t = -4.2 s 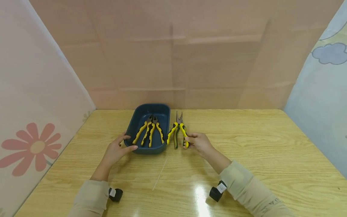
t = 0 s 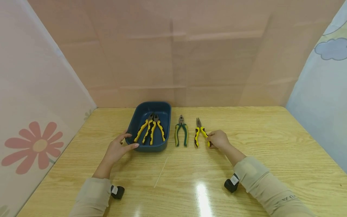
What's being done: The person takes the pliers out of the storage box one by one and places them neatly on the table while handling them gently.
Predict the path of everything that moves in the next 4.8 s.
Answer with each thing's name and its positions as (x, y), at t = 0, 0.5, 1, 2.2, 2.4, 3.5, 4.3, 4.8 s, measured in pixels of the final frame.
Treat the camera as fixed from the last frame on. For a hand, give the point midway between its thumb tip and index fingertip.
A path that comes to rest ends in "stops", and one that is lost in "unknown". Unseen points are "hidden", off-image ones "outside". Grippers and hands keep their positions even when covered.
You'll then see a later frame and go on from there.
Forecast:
right hand: (210, 139) (210, 140) (210, 140) (199, 140) (197, 139) (175, 138) (169, 136) (166, 135)

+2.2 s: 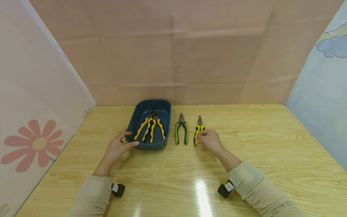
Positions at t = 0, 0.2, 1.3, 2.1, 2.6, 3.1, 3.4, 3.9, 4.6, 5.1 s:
right hand: (199, 137) (197, 137) (176, 136) (169, 134) (166, 133) (162, 132) (159, 132) (157, 131) (154, 129) (154, 128)

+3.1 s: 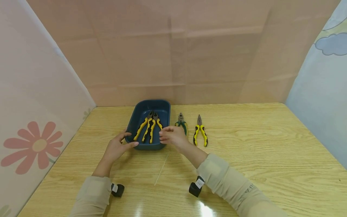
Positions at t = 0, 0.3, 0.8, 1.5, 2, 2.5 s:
right hand: (162, 132) (158, 132) (156, 131) (154, 129) stops

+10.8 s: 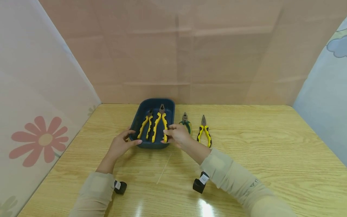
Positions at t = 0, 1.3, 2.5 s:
yellow and black combination pliers: (161, 118) (178, 122) (192, 126)
right hand: (166, 130) (185, 135) (200, 140)

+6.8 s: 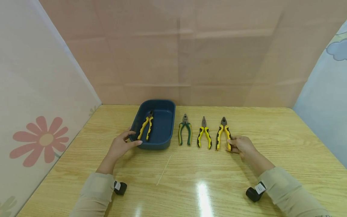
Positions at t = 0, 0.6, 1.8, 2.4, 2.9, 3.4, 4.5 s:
right hand: (233, 140) (232, 141) (233, 146) (234, 138) (229, 135) (218, 135) (202, 136)

